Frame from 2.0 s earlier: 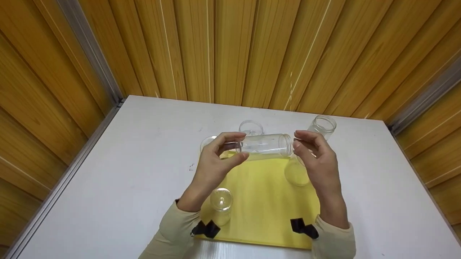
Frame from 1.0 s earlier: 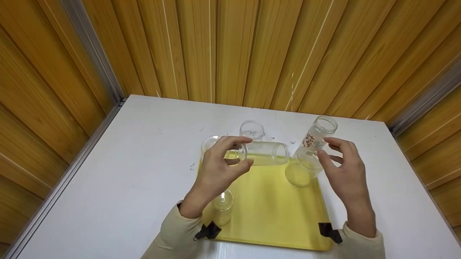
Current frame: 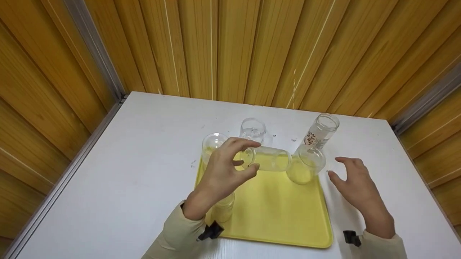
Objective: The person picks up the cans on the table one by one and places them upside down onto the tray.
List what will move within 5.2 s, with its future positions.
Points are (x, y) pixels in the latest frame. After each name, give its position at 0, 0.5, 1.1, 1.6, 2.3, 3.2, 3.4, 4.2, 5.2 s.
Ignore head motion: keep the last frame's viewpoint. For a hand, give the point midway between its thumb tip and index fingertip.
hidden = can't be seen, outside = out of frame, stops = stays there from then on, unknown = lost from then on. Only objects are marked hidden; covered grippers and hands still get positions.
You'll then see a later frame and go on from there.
slim clear jar: (264, 159) (270, 168) (277, 177) (282, 188) (300, 199) hidden hidden (325, 207) (318, 211)
left hand: (262, 158) (274, 166) (283, 175) (292, 184) (313, 200) (327, 214) (331, 215) (335, 214) (326, 211)
right hand: (337, 168) (328, 179) (322, 183) stops

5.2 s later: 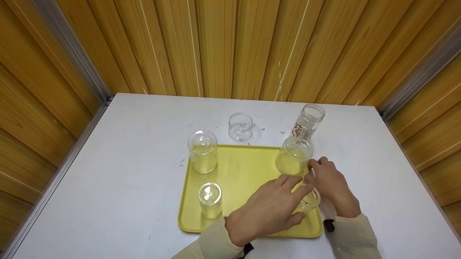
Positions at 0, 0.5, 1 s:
left hand: (312, 201) (298, 183) (286, 148)

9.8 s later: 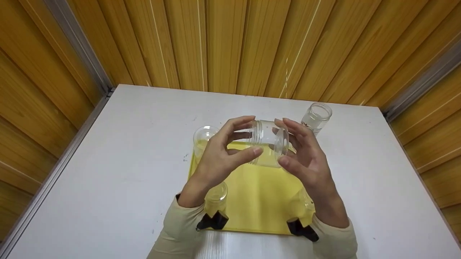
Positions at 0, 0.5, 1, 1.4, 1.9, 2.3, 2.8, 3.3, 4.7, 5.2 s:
short wide clear jar: (270, 143) (271, 145) (274, 144) (274, 145) (271, 155) (269, 163) (266, 172) (264, 181) (258, 193) (257, 195)
left hand: (261, 135) (263, 137) (236, 127) (200, 120) (189, 129) (193, 137) (195, 143) (197, 146) stops
right hand: (286, 141) (286, 144) (291, 142) (290, 143) (279, 155) (271, 163) (266, 170) (263, 178) (253, 195) (252, 197)

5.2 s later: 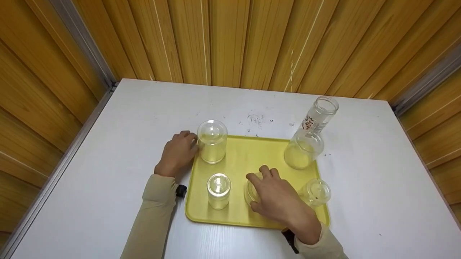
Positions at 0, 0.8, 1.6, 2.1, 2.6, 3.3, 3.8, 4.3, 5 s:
right hand: (255, 192) (250, 185) (264, 165) (289, 147) (308, 117) (317, 107) (319, 105) (321, 104) (332, 100)

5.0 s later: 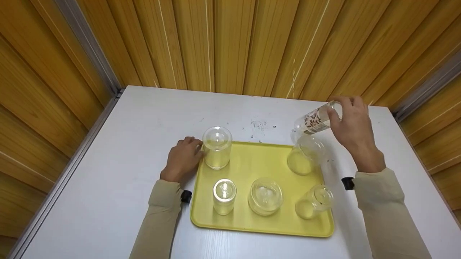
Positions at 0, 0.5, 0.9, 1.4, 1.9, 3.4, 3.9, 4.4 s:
tall clear jar with floral label: (318, 119) (317, 118) (321, 123) (326, 130) (327, 130) (315, 131) stops
left hand: (207, 149) (206, 149) (206, 149) (207, 149) (207, 149) (199, 141) (199, 121) (222, 114)
right hand: (335, 107) (344, 107) (354, 113) (362, 124) (361, 125) (352, 125) unknown

